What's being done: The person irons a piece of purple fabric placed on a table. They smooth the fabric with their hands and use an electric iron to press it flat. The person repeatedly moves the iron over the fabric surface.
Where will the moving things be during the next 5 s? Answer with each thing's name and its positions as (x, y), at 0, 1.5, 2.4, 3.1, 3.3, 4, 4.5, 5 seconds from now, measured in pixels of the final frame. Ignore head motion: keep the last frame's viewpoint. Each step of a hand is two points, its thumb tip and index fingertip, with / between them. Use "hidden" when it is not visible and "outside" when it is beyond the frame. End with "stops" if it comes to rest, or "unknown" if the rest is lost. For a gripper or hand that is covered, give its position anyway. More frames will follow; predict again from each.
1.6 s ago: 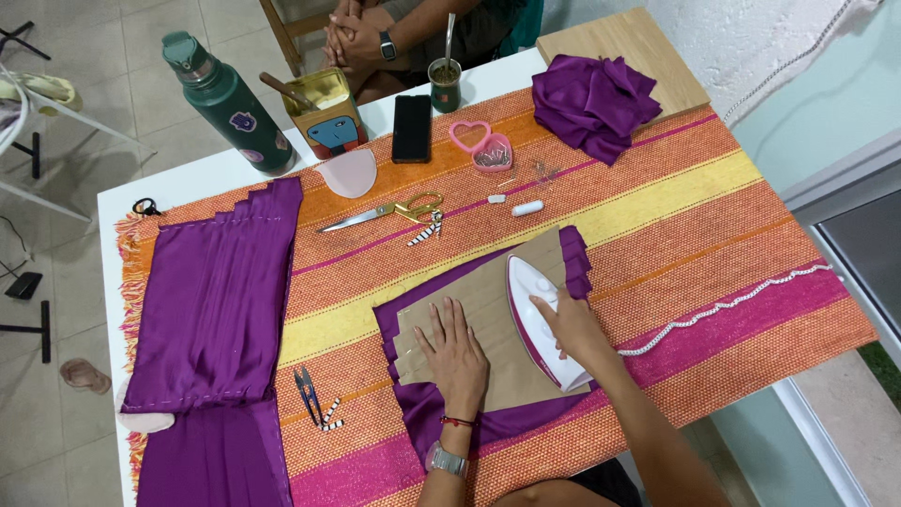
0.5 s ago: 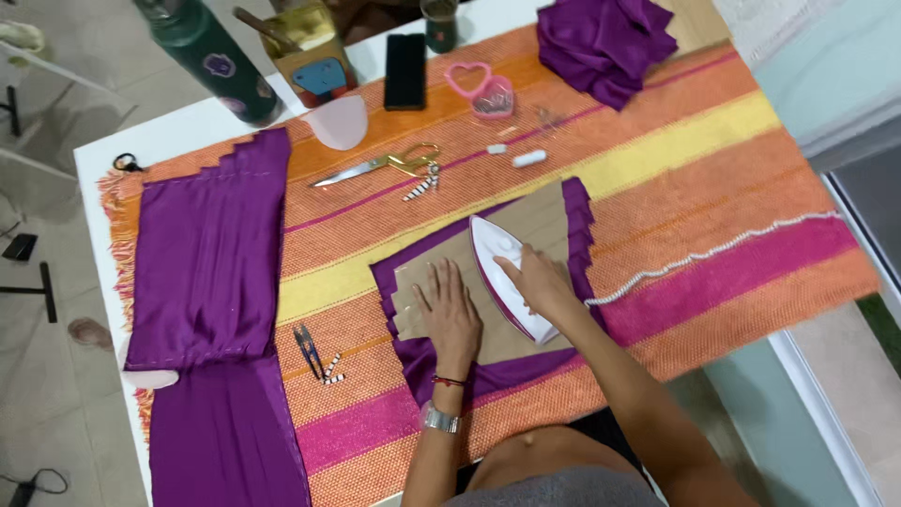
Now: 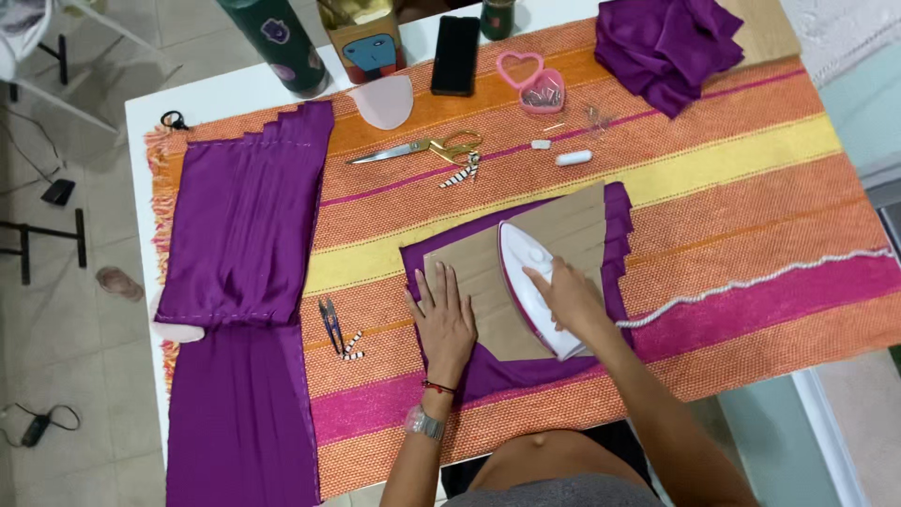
white and magenta electric iron: (541, 289) (500, 283) (468, 305) (462, 315) (464, 315) (481, 315) (486, 314) (490, 316)
left hand: (469, 296)/(451, 268) (450, 300)/(437, 270) (432, 302)/(424, 271) (408, 303)/(417, 275) (419, 304)/(417, 275) (430, 307)/(423, 278) (444, 303)/(436, 272) (446, 303)/(431, 273)
right hand: (529, 267)/(551, 268) (490, 267)/(513, 261) (458, 290)/(480, 300) (455, 303)/(480, 305) (456, 302)/(483, 301) (473, 297)/(500, 296) (478, 294)/(502, 296) (481, 293)/(510, 292)

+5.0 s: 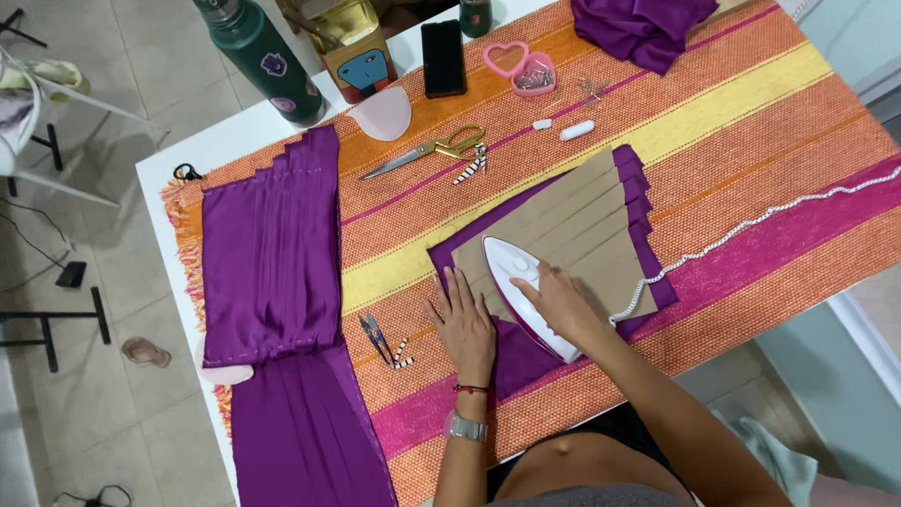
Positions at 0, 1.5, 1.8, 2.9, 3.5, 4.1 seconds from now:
white and magenta electric iron: (528, 297) (522, 277) (524, 281) (536, 281) (550, 285) (561, 274)
left hand: (480, 295)/(459, 269) (489, 289)/(473, 262) (494, 288)/(477, 263) stops
right hand: (515, 275)/(541, 270) (511, 258)/(534, 255) (512, 258)/(535, 255) (521, 261)/(544, 261) (527, 259)/(555, 254) (551, 253)/(573, 254)

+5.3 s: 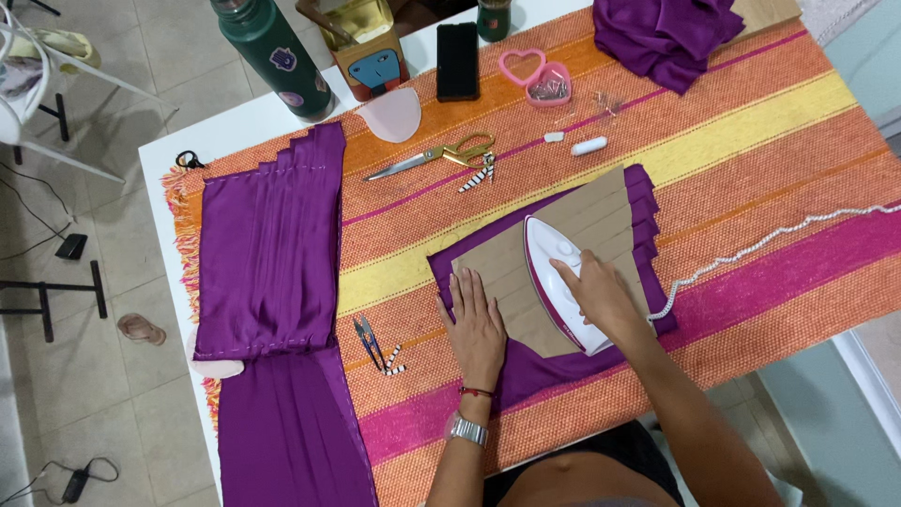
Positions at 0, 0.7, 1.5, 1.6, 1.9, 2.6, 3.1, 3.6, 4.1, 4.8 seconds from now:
white and magenta electric iron: (565, 283) (564, 276) (573, 279) (570, 265) (582, 270) (604, 259) (619, 245) (645, 230) (661, 226) (702, 244)
left hand: (493, 300)/(475, 271) (516, 280)/(496, 253) stops
right hand: (558, 261)/(579, 269) (556, 254)/(576, 262) (566, 257)/(589, 266) (563, 244)/(586, 254) (575, 248)/(597, 261) (598, 236)/(621, 253) (618, 217)/(637, 237) (647, 197)/(661, 219) (664, 194)/(678, 219) (706, 209)/(721, 234)

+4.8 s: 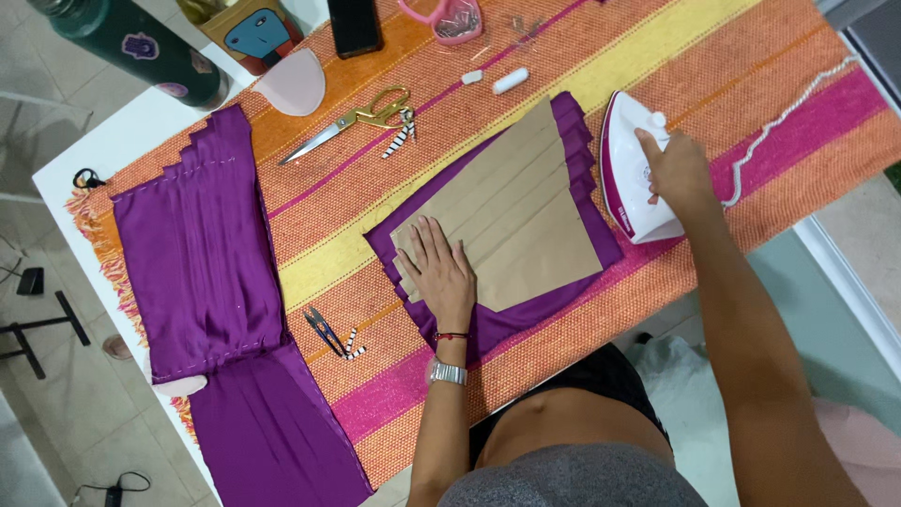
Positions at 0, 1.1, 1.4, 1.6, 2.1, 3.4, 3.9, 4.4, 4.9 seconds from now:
white and magenta electric iron: (641, 168) (598, 214) (615, 203) (636, 193) (669, 243) (539, 278) (508, 285) (494, 295) (478, 298)
left hand: (459, 242)/(432, 217) (461, 240)/(432, 217) (461, 241)/(432, 217) (463, 241)/(433, 217) (463, 242)/(428, 219) (444, 275)/(419, 250) (421, 282)/(401, 256) (405, 289)/(390, 263) (404, 290)/(389, 264)
right hand: (639, 130)/(660, 153) (598, 190)/(616, 203) (615, 175)/(636, 188) (630, 162)/(654, 179) (676, 216)/(694, 245) (532, 260)/(549, 272) (499, 272)/(517, 270) (486, 283)/(502, 277) (470, 291)/(487, 287)

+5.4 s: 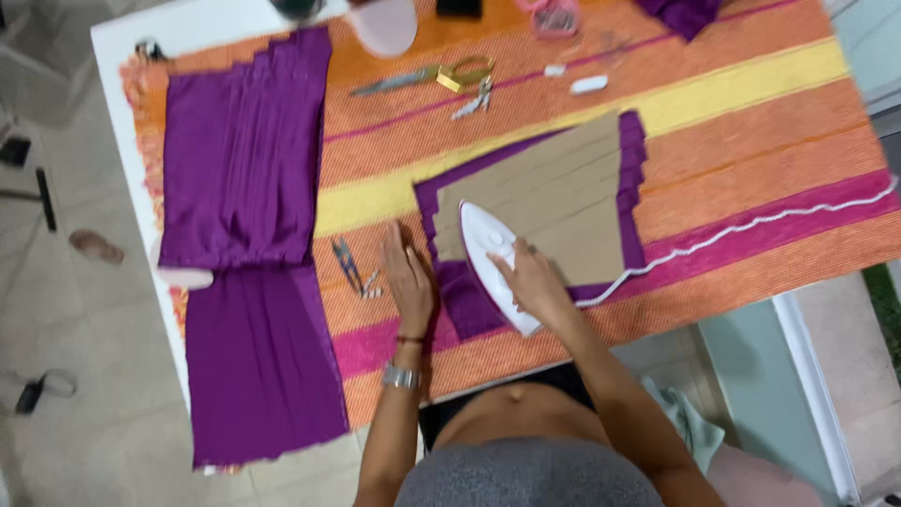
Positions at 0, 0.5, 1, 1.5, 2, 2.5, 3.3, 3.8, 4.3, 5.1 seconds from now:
white and magenta electric iron: (500, 266) (475, 269) (461, 267) (461, 268) (460, 271) (462, 265) (526, 290) (462, 290) (426, 301) (495, 306)
left hand: (408, 251)/(395, 223) (376, 261)/(358, 239) (376, 261)/(359, 237) (375, 292)/(355, 267) (333, 272)/(319, 245) (339, 264)/(325, 236) (334, 242)/(319, 224) (384, 242)/(390, 217) (331, 238)/(333, 212) (443, 319)/(452, 298)
right hand: (494, 258)/(511, 254) (471, 258)/(489, 264) (452, 256)/(475, 254) (449, 255)/(473, 246) (451, 252)/(476, 249) (446, 273)/(474, 260) (533, 280)/(544, 294) (454, 275)/(475, 282) (411, 293)/(438, 283) (487, 299)/(511, 312)

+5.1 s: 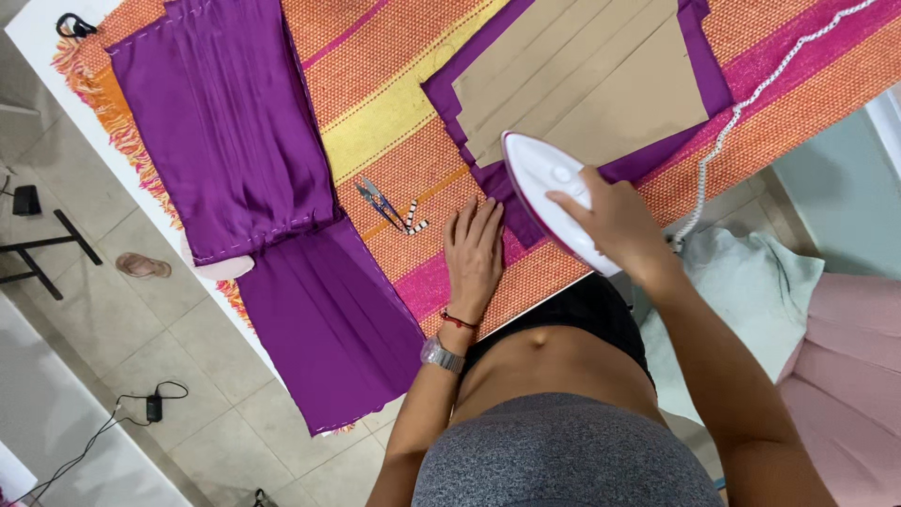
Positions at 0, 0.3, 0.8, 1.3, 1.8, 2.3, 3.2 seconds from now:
white and magenta electric iron: (559, 200) (535, 207) (518, 225) (549, 189) (518, 178) (503, 172) (499, 177)
left hand: (500, 232)/(503, 207) (495, 230)/(498, 209) (423, 233)/(427, 218) (366, 229)/(366, 215) (399, 231)/(398, 212) stops
right hand: (549, 195)/(578, 202) (529, 198)/(555, 196) (505, 230)/(528, 214) (535, 196)/(559, 184) (513, 160)/(538, 160) (489, 160)/(518, 166) (484, 159)/(515, 163)

